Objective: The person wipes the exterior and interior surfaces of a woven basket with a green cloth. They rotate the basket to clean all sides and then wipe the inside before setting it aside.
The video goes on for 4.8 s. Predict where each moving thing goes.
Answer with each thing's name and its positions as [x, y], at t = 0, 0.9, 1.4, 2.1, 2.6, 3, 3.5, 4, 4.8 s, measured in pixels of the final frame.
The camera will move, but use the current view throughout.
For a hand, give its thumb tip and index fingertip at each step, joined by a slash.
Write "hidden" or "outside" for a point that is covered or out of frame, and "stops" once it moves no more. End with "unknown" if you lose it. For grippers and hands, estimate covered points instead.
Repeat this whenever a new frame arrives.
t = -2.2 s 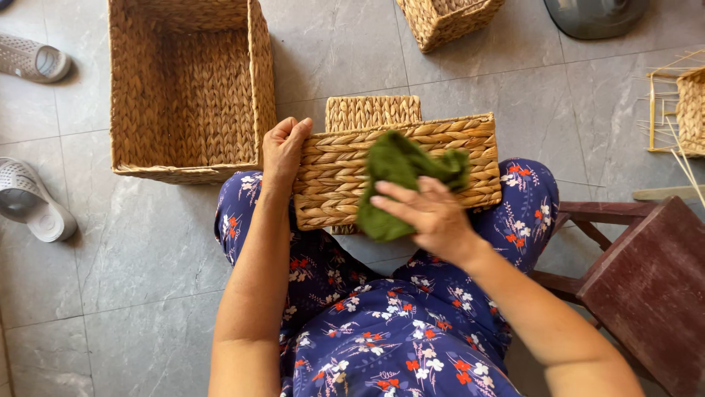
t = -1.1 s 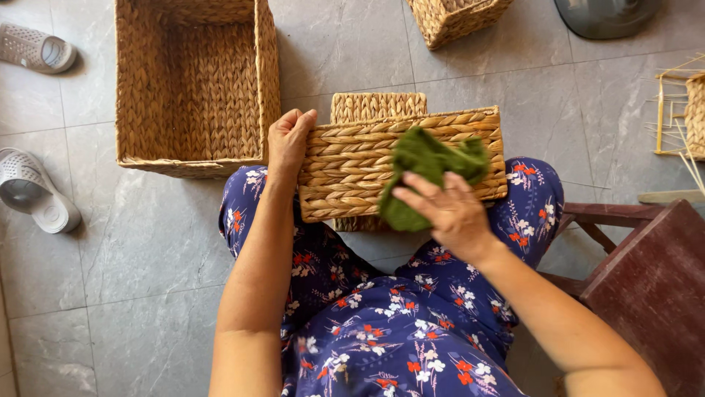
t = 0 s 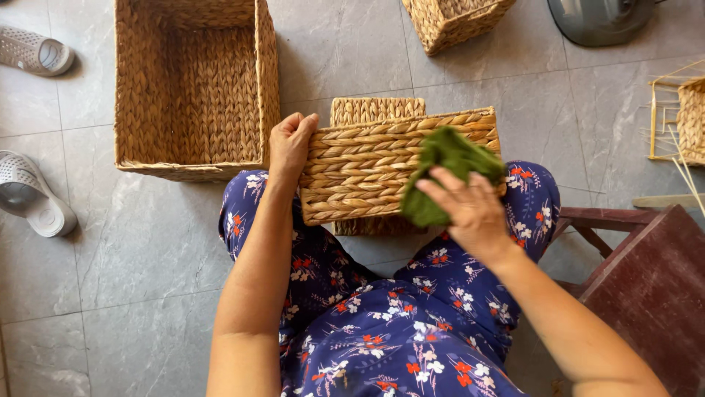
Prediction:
shallow rectangular woven basket: [400, 165] [396, 161] [399, 162] [399, 161] [393, 156] [384, 149] [381, 156] stops
green cloth: [448, 173] [364, 175] [465, 165] [405, 171] [482, 164] [471, 150] [463, 119] [399, 124] [430, 122]
left hand: [314, 115]/[304, 140] [307, 111]/[298, 134] [313, 111]/[305, 135] [311, 112]/[303, 135] [295, 117]/[300, 122] [274, 110]/[289, 106] [278, 99]/[292, 96] [278, 109]/[286, 100] [292, 103]/[299, 104]
right hand: [460, 201]/[426, 180] [352, 204]/[324, 192] [455, 204]/[439, 169] [419, 198]/[381, 181] [470, 196]/[472, 143] [465, 169]/[466, 128] [456, 111]/[467, 76] [366, 152]/[369, 111] [400, 142]/[409, 107]

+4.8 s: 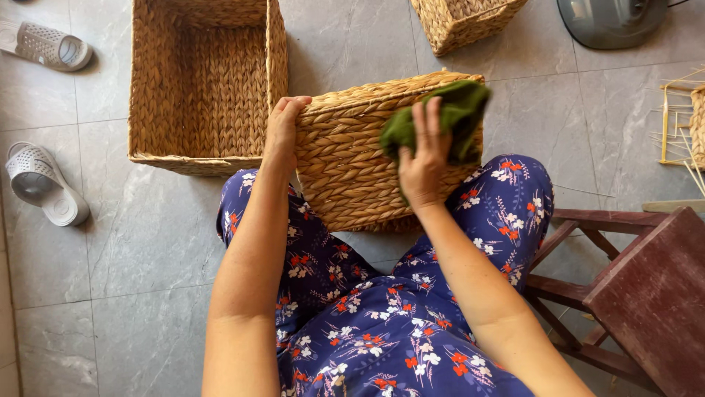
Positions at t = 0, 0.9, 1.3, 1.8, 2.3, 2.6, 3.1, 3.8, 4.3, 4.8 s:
green cloth: [438, 121] [453, 143] [329, 169] [431, 156] [371, 156] [362, 173] [448, 159] [385, 171] [425, 159] [375, 179]
left hand: [302, 101]/[308, 102] [306, 102]/[312, 106] [298, 102]/[306, 102] [299, 101]/[310, 101] [302, 89]/[305, 98] [312, 92]/[311, 97] [321, 92]/[316, 96] [318, 95]/[312, 97] stops
right hand: [407, 140]/[418, 105] [445, 148]/[471, 111] [325, 211]/[302, 177] [434, 162]/[439, 126] [356, 186]/[341, 157] [355, 202]/[341, 181] [424, 179]/[432, 147] [372, 191]/[367, 169] [398, 179]/[408, 149] [367, 199]/[357, 177]

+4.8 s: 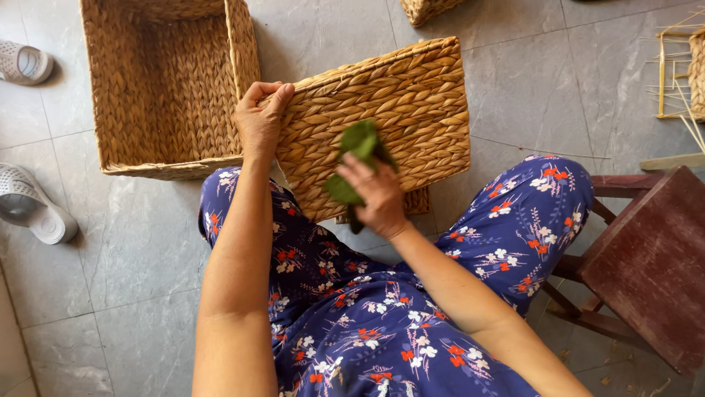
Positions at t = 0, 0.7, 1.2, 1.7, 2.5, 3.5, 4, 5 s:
shallow rectangular woven basket: [373, 129] [373, 128] [372, 128] [374, 131] [381, 145] stops
green cloth: [359, 165] [343, 136] [445, 114] [375, 110] [454, 131] [435, 96] [347, 118] [323, 137]
left hand: [289, 87]/[284, 90] [287, 84]/[282, 88] [290, 85]/[287, 89] [287, 88]/[284, 94] [289, 92]/[297, 96] [265, 71]/[305, 87] [261, 73]/[299, 85] [291, 90]/[298, 88]
right hand: [353, 186]/[340, 166] [319, 177]/[309, 144] [440, 116]/[443, 81] [382, 109]/[360, 86] [465, 111]/[480, 83] [420, 115]/[421, 71] [345, 135]/[325, 112] [330, 166]/[303, 145]

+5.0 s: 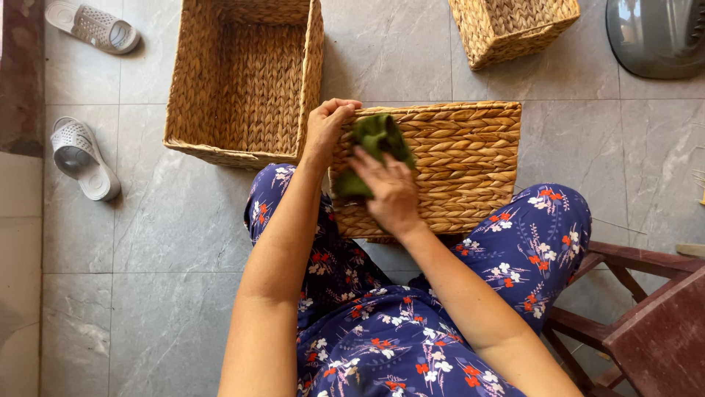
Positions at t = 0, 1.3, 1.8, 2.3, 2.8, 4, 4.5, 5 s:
green cloth: [372, 154] [492, 183] [458, 193] [417, 199] [417, 196] [447, 157] [409, 159] [421, 139]
right hand: [371, 183]/[353, 158] [481, 188]/[506, 151] [450, 212]/[462, 173] [400, 221]/[396, 190] [421, 217]/[405, 193] [431, 177]/[432, 144] [411, 172]/[400, 144] [402, 167]/[402, 130]

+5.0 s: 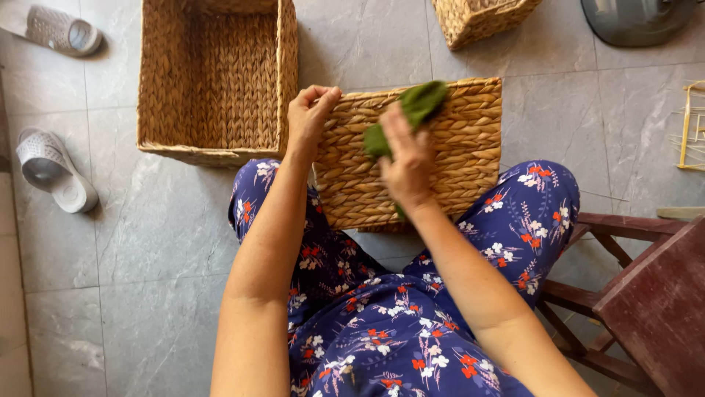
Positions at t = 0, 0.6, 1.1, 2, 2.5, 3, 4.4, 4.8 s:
green cloth: [402, 124] [469, 132] [462, 149] [484, 168] [387, 172] [451, 171] [361, 139] [470, 128]
left hand: [336, 90]/[337, 97] [349, 95]/[342, 90] [348, 98]/[342, 98] [346, 95]/[338, 95] [343, 94]/[336, 93] [349, 98]/[344, 99] [317, 82]/[346, 100] [327, 84]/[350, 100]
right hand: [385, 153]/[382, 116] [449, 142]/[467, 102] [450, 160]/[458, 123] [471, 175]/[488, 145] [367, 195]/[360, 170] [436, 181]/[441, 153] [367, 141]/[345, 120] [471, 122]/[486, 85]

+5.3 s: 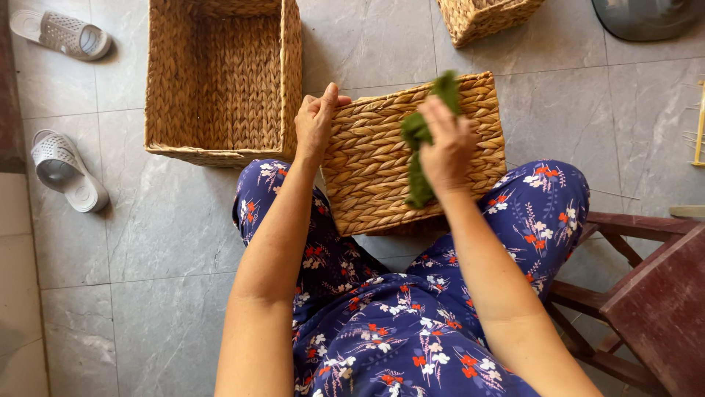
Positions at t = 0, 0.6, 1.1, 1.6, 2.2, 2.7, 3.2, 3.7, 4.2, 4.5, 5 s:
green cloth: [427, 132] [414, 149] [475, 164] [357, 166] [414, 139] [431, 133] [397, 134] [466, 135] [468, 154] [460, 171] [491, 168]
right hand: [431, 135]/[422, 106] [396, 174]/[396, 140] [467, 166]/[488, 135] [337, 200]/[331, 172] [387, 159]/[387, 122] [445, 132]/[437, 97] [381, 152]/[380, 119] [463, 136]/[483, 100] [474, 154]/[497, 119] [450, 181]/[477, 146] [520, 153]/[528, 139]

